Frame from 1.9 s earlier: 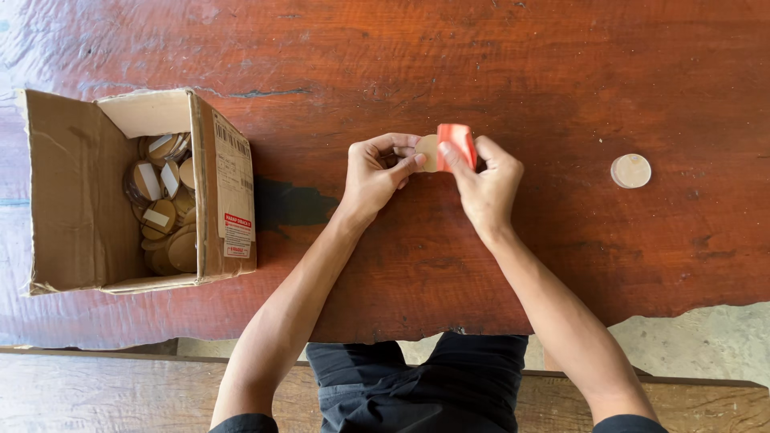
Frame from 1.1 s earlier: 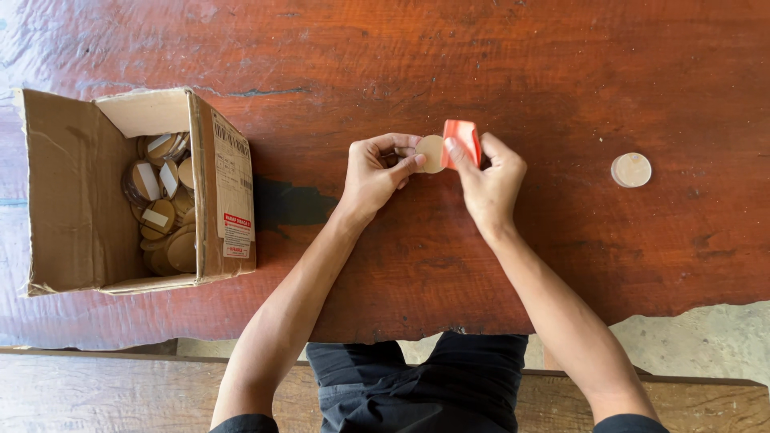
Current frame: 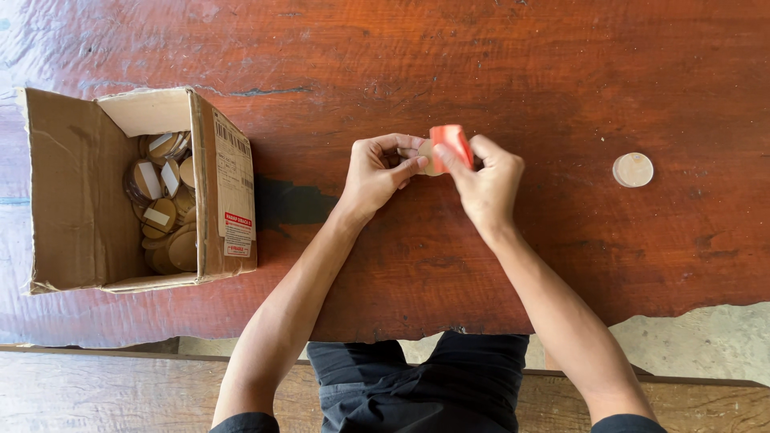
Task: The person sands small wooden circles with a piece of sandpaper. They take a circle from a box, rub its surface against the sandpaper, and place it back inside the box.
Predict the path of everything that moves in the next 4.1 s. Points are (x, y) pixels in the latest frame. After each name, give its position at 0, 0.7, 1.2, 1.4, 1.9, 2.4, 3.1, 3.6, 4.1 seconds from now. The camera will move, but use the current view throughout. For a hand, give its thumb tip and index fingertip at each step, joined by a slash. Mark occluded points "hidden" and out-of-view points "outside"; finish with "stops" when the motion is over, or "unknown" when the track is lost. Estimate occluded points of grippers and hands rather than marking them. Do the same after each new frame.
folded orange sandpaper: (451, 146) (442, 150) (440, 148) (457, 138) (448, 143) (441, 150) (446, 149) (445, 151) (434, 159)
small wooden circle: (427, 156) (425, 160) (430, 167) (434, 161) (435, 167) (435, 174) (435, 175) (437, 179) (436, 183)
left hand: (428, 160)/(424, 146) (427, 161)/(424, 146) (427, 162)/(424, 148) (428, 164)/(425, 149) (427, 168)/(426, 154) (430, 173)/(429, 159) (429, 179)/(429, 164) (429, 181)/(431, 168) (434, 183)/(433, 170)
right hand: (436, 144)/(461, 170) (433, 147)/(456, 163) (432, 145)/(454, 156) (447, 138)/(467, 149) (437, 145)/(461, 155) (432, 151)/(455, 158) (435, 152)/(459, 156) (435, 151)/(458, 159) (426, 158)/(450, 165)

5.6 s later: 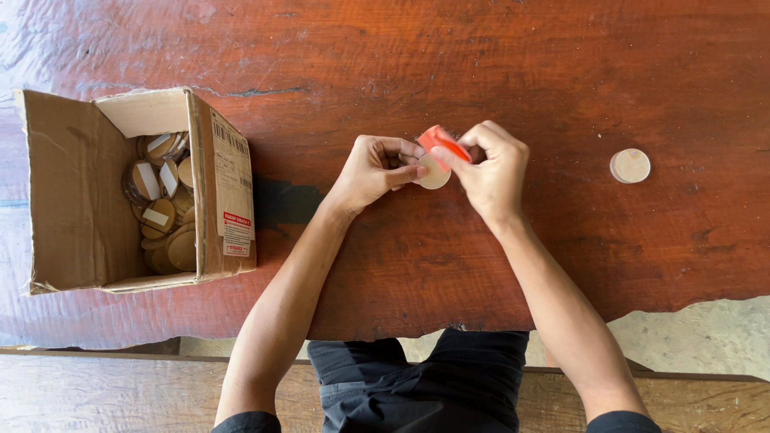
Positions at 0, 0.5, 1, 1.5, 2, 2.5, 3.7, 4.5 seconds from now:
small wooden circle: (432, 171) (430, 162) (427, 158) (421, 160) (417, 156) (424, 153) (423, 141) (423, 137)
left hand: (426, 173)/(425, 160) (423, 166)/(420, 152) (423, 161)/(420, 146) (423, 160)/(420, 144) (422, 158)/(419, 142) (420, 157)/(417, 142) (420, 151)/(416, 138) (417, 145)/(413, 135)
right hand: (432, 146)/(456, 156) (439, 139)/(462, 154) (436, 142)/(457, 158) (433, 144)/(451, 157) (430, 149)/(444, 160) (439, 146)/(450, 164) (432, 149)/(443, 167) (436, 148)/(444, 174)

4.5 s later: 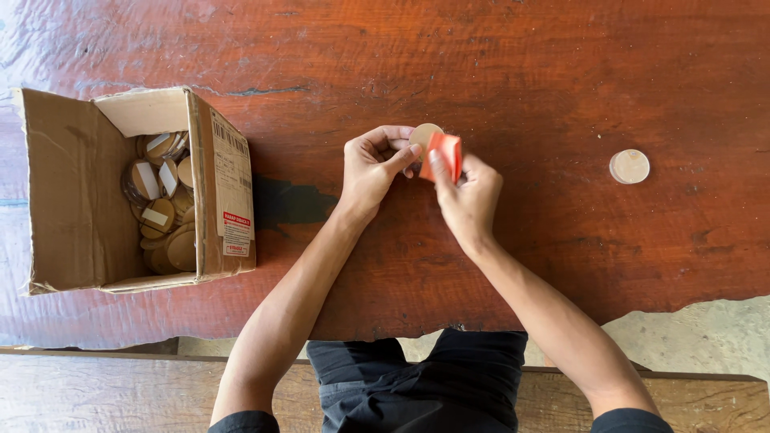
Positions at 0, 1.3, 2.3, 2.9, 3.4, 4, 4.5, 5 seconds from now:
folded orange sandpaper: (443, 156) (439, 159) (491, 126) (451, 148) (434, 152) (456, 141) (469, 140) (464, 138)
small wooden circle: (425, 138) (427, 137) (447, 139) (651, 173) (647, 172) (641, 170) stops
left hand: (419, 146)/(415, 137) (423, 148)/(416, 137) (439, 147)/(432, 135) (633, 170)/(655, 159) (632, 192)/(631, 166) (613, 213)/(638, 170) (200, 212)/(205, 207) (186, 244)/(189, 237)
right hand: (438, 150)/(446, 176) (433, 155)/(428, 184) (489, 125)/(480, 151) (446, 150)/(452, 146) (430, 150)/(438, 157) (452, 140)/(463, 158) (468, 135)/(477, 153) (463, 138)/(465, 141)

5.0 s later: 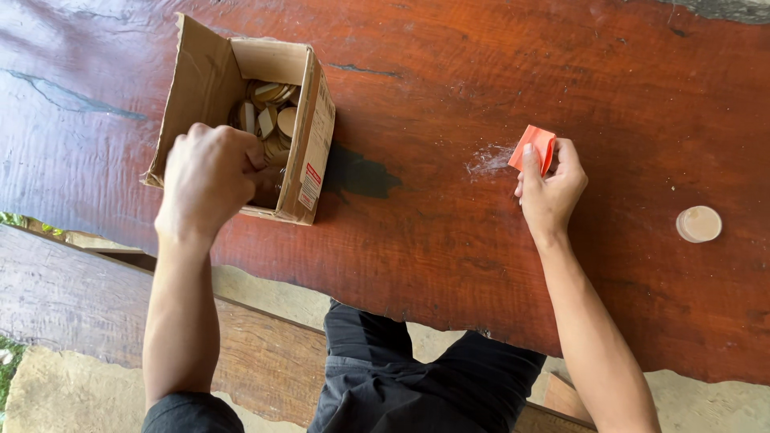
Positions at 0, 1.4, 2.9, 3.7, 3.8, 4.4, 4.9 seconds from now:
folded orange sandpaper: (533, 149) (530, 151) (540, 153) (520, 164) (538, 158) (536, 160) (524, 162)
small wooden circle: hidden (252, 158) (506, 150) stops
left hand: (254, 178)/(258, 172) (238, 154)/(249, 144) (500, 154)/(498, 152) stops
right hand: (532, 148)/(533, 152) (528, 148)/(531, 164) (537, 149)/(535, 157) (516, 158)/(510, 174) (528, 156)/(518, 173) (528, 158)/(518, 172) (520, 159)/(512, 173)

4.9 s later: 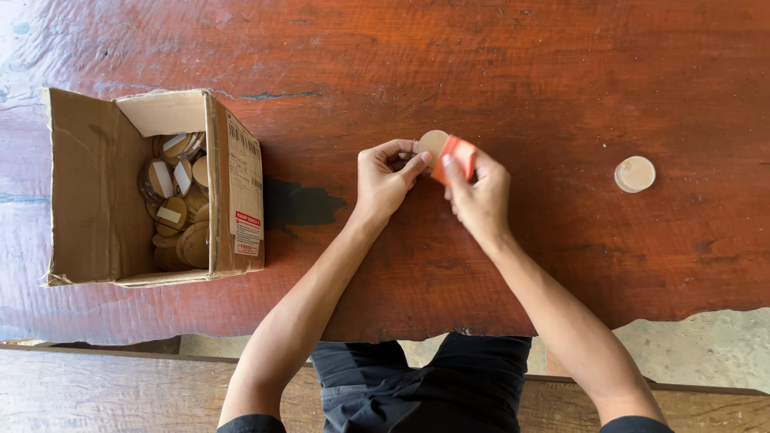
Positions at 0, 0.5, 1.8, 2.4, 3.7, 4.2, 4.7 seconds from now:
folded orange sandpaper: (455, 159) (446, 163) (459, 154) (457, 152) (455, 151) (466, 147) (464, 147)
right hand: (450, 157)/(446, 171) (444, 156)/(446, 171) (454, 152)/(460, 166) stops

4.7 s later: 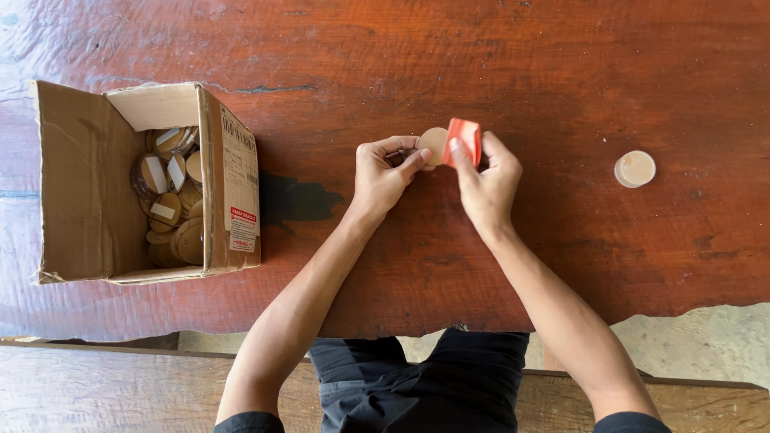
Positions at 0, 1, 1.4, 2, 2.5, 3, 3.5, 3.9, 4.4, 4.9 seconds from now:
folded orange sandpaper: (463, 141) (463, 141) (468, 139) (448, 148) (456, 138) (464, 136) (463, 134) (460, 134) (459, 138) (449, 141)
small wooden circle: (434, 147) (436, 149) (438, 150) (429, 149) (436, 152) (439, 155) (441, 156) (442, 158) (442, 162) (443, 165)
left hand: (428, 152)/(427, 145) (430, 152)/(427, 146) (431, 153)/(430, 145) (433, 154)/(430, 146) (435, 155)/(432, 148) (436, 158)/(434, 150) (435, 159)/(434, 152) (436, 161)/(436, 156) stops
right hand: (451, 141)/(461, 163) (450, 141)/(462, 163) (458, 137)/(465, 160) (442, 144)/(455, 166) (447, 140)/(464, 162) (452, 138)/(467, 148) (454, 135)/(466, 137) (452, 135)/(464, 137) (451, 137)/(463, 138) (444, 139)/(455, 140)

